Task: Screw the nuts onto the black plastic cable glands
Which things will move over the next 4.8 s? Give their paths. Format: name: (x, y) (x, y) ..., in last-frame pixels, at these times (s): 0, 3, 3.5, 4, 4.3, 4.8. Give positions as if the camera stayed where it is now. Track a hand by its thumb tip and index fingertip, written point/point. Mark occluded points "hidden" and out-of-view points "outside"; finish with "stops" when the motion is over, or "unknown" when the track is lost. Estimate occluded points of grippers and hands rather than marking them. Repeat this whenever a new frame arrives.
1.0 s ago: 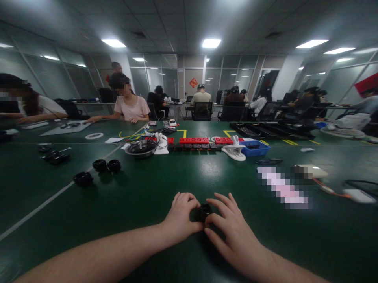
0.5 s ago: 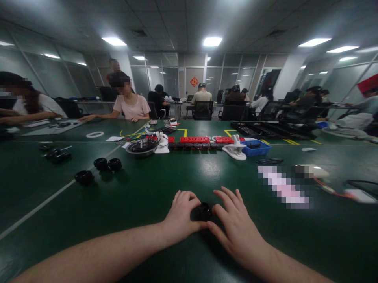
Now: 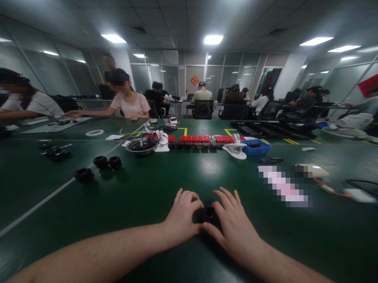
black plastic cable gland with nut: (205, 215) (209, 219) (211, 220) (211, 221) (212, 221) (206, 218)
right hand: (205, 222)/(211, 212) (209, 229)/(205, 212) (209, 229)/(205, 212) (210, 230)/(206, 212) (211, 229)/(206, 213) (215, 228)/(205, 209)

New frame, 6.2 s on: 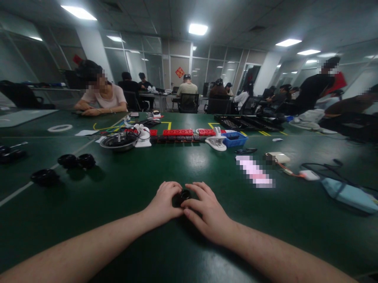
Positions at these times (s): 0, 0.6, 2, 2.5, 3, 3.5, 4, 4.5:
black plastic cable gland with nut: (182, 198) (183, 200) (186, 206) (185, 205) (183, 207) (181, 202) (183, 199) (183, 198)
left hand: (183, 209)/(183, 198) (185, 209)/(184, 198) (187, 218)/(190, 203) (186, 215)/(189, 202) (184, 214)/(189, 203) (184, 210)/(185, 200) (184, 207)/(183, 199) (186, 208)/(182, 200)
right hand: (187, 211)/(182, 209) (191, 201)/(193, 201) (185, 210)/(185, 199) (186, 212)/(184, 199) (189, 211)/(180, 200) (187, 215)/(179, 208) (187, 213)/(185, 212) (190, 206)/(192, 205)

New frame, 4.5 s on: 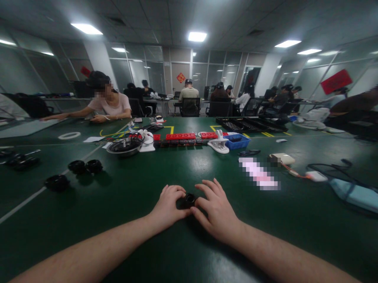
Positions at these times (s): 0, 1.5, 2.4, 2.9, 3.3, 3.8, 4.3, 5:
right hand: (194, 209)/(196, 208) (189, 219)/(193, 203) (186, 220)/(192, 205) (193, 212)/(189, 201) (192, 211)/(190, 203) (193, 213)/(188, 204) (195, 218)/(183, 210) (195, 215)/(190, 214)

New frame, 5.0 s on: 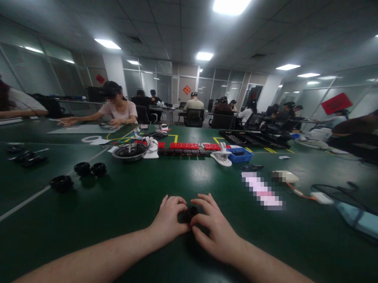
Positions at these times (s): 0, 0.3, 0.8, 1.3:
right hand: (198, 229)/(192, 228) (196, 222)/(197, 224) (192, 224)/(198, 216) (186, 226)/(196, 216)

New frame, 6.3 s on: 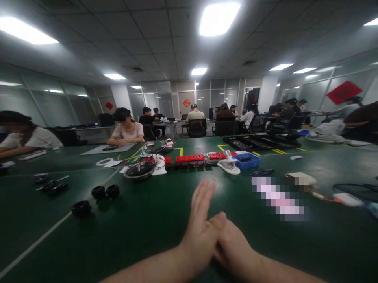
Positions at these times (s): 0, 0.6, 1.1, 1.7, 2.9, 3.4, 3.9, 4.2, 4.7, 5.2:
black plastic cable gland with nut: (206, 236) (205, 236) (204, 233) (203, 234) (204, 229) (207, 229) (204, 229) stops
left hand: (213, 214)/(207, 192) (210, 261)/(215, 227) (208, 250)/(211, 231) (208, 252)/(208, 234) (211, 250)/(207, 228) (209, 246)/(208, 228) stops
right hand: (208, 244)/(201, 231) (209, 242)/(203, 228) (210, 240)/(203, 228) (206, 244)/(199, 230) (209, 229)/(211, 227) (204, 233)/(205, 224) (206, 234)/(202, 223) (205, 234)/(202, 220) (206, 234)/(203, 224) (207, 235)/(200, 223)

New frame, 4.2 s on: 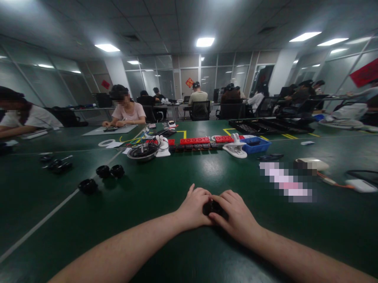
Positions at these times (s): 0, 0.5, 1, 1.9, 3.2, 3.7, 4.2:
right hand: (213, 213)/(210, 200) (214, 213)/(211, 203) (216, 214)/(208, 203) (216, 220)/(208, 210) (219, 208)/(220, 207) (213, 217)/(215, 205) (214, 213)/(212, 204)

